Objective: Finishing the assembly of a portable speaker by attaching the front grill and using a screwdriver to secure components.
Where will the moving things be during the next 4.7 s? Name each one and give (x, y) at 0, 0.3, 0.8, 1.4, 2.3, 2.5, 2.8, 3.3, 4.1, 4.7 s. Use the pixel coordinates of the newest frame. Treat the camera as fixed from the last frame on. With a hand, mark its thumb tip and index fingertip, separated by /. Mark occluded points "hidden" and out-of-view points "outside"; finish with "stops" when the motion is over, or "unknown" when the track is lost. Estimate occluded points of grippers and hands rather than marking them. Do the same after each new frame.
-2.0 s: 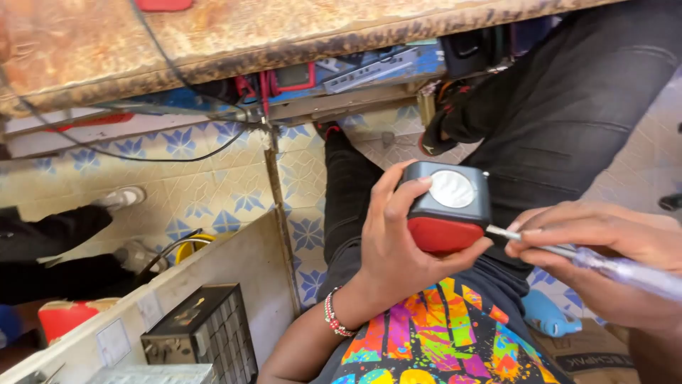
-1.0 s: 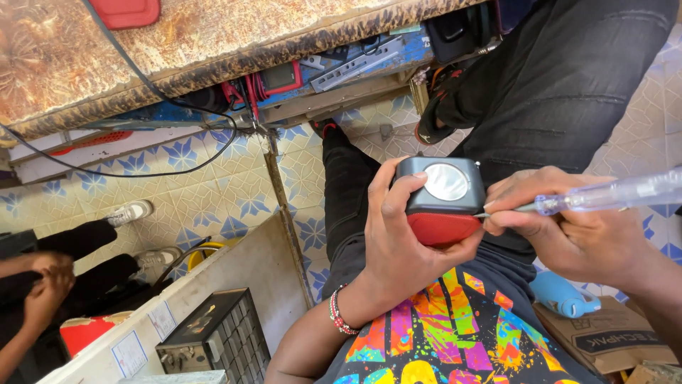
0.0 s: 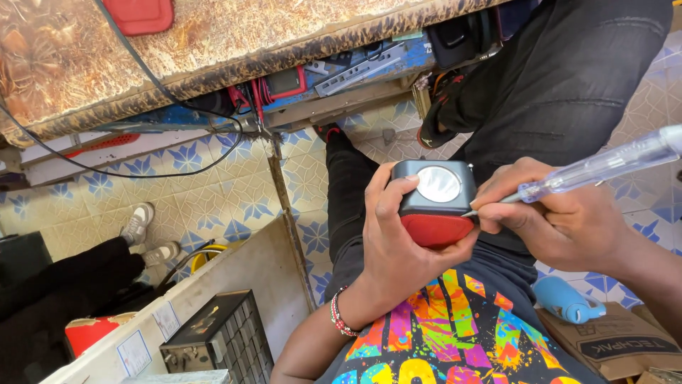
black portable speaker: (435, 201) (431, 197) (418, 193) (434, 199) (421, 191) (418, 190) (421, 194) (418, 193) (413, 199) (422, 221)
clear-handled tester screwdriver: (581, 174) (573, 194) (536, 196) (491, 200) (474, 190) (466, 191) (474, 186) (471, 185) (467, 202) (464, 222)
left hand: (470, 226)/(411, 183) (466, 218)/(404, 179) (461, 218)/(389, 175) (466, 228)/(404, 171) (387, 173)/(392, 139) (385, 170)/(393, 137) (418, 207)/(390, 145) (422, 196)/(395, 151) (412, 221)/(372, 165) (412, 234)/(386, 160)
right hand: (496, 208)/(482, 203) (476, 214)/(469, 206) (470, 185)/(464, 141) (441, 219)/(434, 156) (427, 203)/(421, 156) (424, 202)/(418, 158) (432, 204)/(417, 162) (429, 196)/(417, 151) (411, 216)/(412, 150) (429, 235)/(416, 187)

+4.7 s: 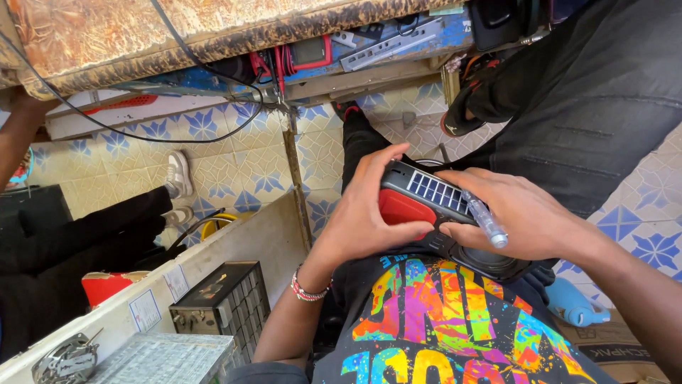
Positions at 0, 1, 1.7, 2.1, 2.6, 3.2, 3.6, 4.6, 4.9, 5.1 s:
black portable speaker: (439, 213) (520, 182) (537, 186) (542, 183) (534, 186) (543, 184) stops
clear-handled tester screwdriver: (483, 219) (607, 253) (591, 245) (599, 243) (582, 237) (595, 240) (590, 244) (592, 227) (579, 233) (569, 242)
left hand: (427, 227)/(409, 146) (502, 230)/(471, 183) (501, 229)/(478, 168) (504, 229)/(481, 169) (499, 231)/(477, 174) (503, 227)/(485, 176) (502, 235)/(479, 176) stops
right hand: (444, 229)/(435, 177) (530, 228)/(525, 218) (520, 233)/(516, 227) (529, 232)/(523, 226) (515, 226)/(510, 230) (524, 229)/(517, 230) (522, 235)/(512, 230) (515, 226)/(505, 232) (511, 228)/(501, 242) (506, 230)/(495, 237)

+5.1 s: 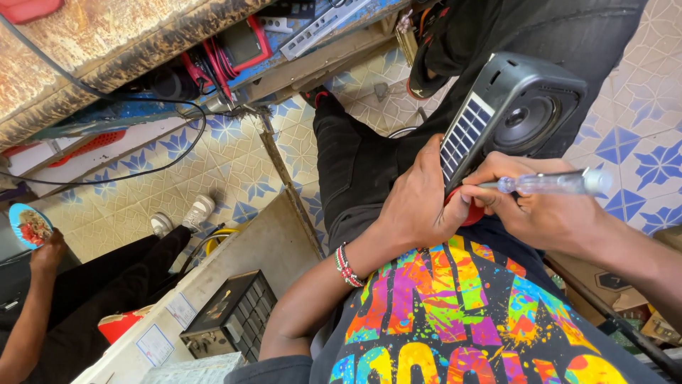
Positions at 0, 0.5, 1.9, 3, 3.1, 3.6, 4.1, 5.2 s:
black portable speaker: (503, 128) (503, 132) (504, 125) (460, 179) (464, 200) (465, 188) (464, 188) (474, 187)
clear-handled tester screwdriver: (543, 183) (601, 205) (568, 175) (535, 140) (574, 215) (465, 194) (451, 200) (461, 200)
left hand: (469, 191)/(439, 136) (476, 192)/(443, 133) (474, 193)/(441, 133) (454, 221)/(448, 139) (444, 233)/(443, 177) (447, 222)/(441, 149) (443, 222)/(446, 154) (462, 218)/(455, 153)
right hand: (477, 186)/(468, 196) (522, 183)/(487, 175) (502, 188)/(502, 185) (582, 151)/(536, 155) (564, 235)/(528, 176) (525, 225)/(482, 199) (513, 225)/(469, 203) (525, 221)/(483, 201)

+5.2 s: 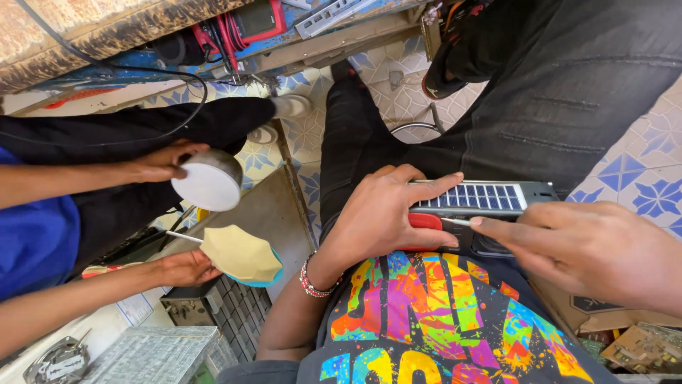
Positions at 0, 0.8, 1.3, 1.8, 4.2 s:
black portable speaker: (474, 213) (503, 181) (480, 208) (529, 196) outside
clear-handled tester screwdriver: (458, 222) (512, 151) hidden hidden hidden
left hand: (456, 243)/(462, 176) (485, 180)/(481, 145) (451, 204)/(459, 160) (507, 187)/(508, 148) (678, 149)/(646, 95)
right hand: (518, 254)/(480, 228) (519, 167)/(515, 147) unknown

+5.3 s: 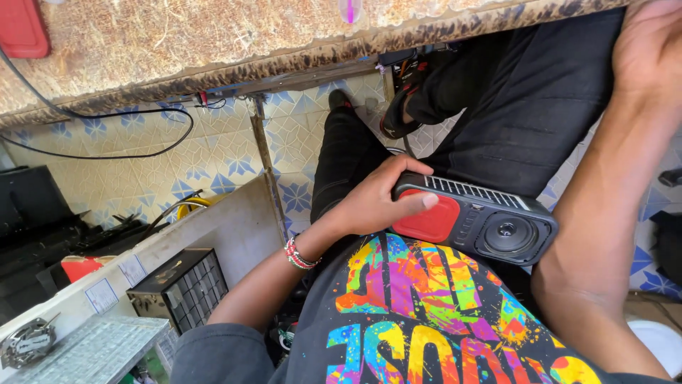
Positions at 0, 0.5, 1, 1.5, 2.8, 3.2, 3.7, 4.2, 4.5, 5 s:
black portable speaker: (472, 219) (450, 223) (399, 249) (372, 258) (356, 251) (345, 258) (335, 247) (342, 242) (352, 229) (360, 225)
clear-handled tester screwdriver: hidden hidden hidden hidden (378, 234) (228, 132) (145, 97) (337, 251) (364, 264) (390, 268)
red square speaker grill: (21, 26) (21, 26) (21, 26) (21, 26) (21, 26) (21, 26) (102, 49) (279, 189) (351, 195) (366, 205)
left hand: (430, 199)/(429, 175) (432, 212)/(430, 184) (341, 207)/(365, 188) (328, 226)/(337, 194) (297, 231)/(326, 196) (310, 245)/(326, 212) (291, 239)/(310, 212) (334, 244)/(344, 224) (347, 221)/(372, 188) (355, 230)/(368, 178)
right hand: outside/(668, 92) (656, 170)/(579, 170) unknown

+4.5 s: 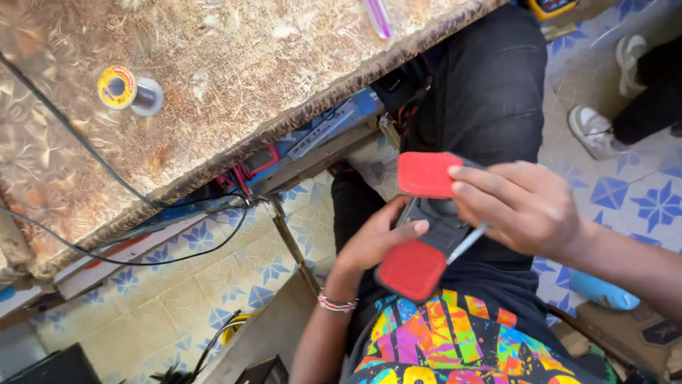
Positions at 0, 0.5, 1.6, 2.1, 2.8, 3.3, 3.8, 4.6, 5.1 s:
black portable speaker: (432, 235) (437, 226) (428, 243) (427, 241) (427, 240) (429, 241) (427, 235) (418, 238) (397, 244)
clear-handled tester screwdriver: (469, 242) (493, 245) (492, 239) (479, 236) (488, 249) (496, 234) (469, 200) (463, 211) (438, 237)
red square speaker grill: (430, 175) (443, 189) (436, 214) (426, 216) (431, 221) (432, 224) (422, 211) (410, 226) (377, 248)
left hand: (425, 223)/(431, 192) (437, 227)/(424, 185) (386, 211)/(406, 188) (390, 218)/(403, 186) (408, 228)/(404, 201) (406, 227)/(407, 203) (411, 212)/(410, 184) (394, 219)/(398, 182) (397, 240)/(370, 180)
right hand: (458, 207)/(458, 190) (481, 217)/(469, 211) (453, 243)/(453, 174) (448, 246)/(437, 178) (454, 250)/(444, 189) (458, 251)/(446, 185) (441, 224)/(428, 185) (434, 246)/(422, 174) (405, 264)/(409, 195)

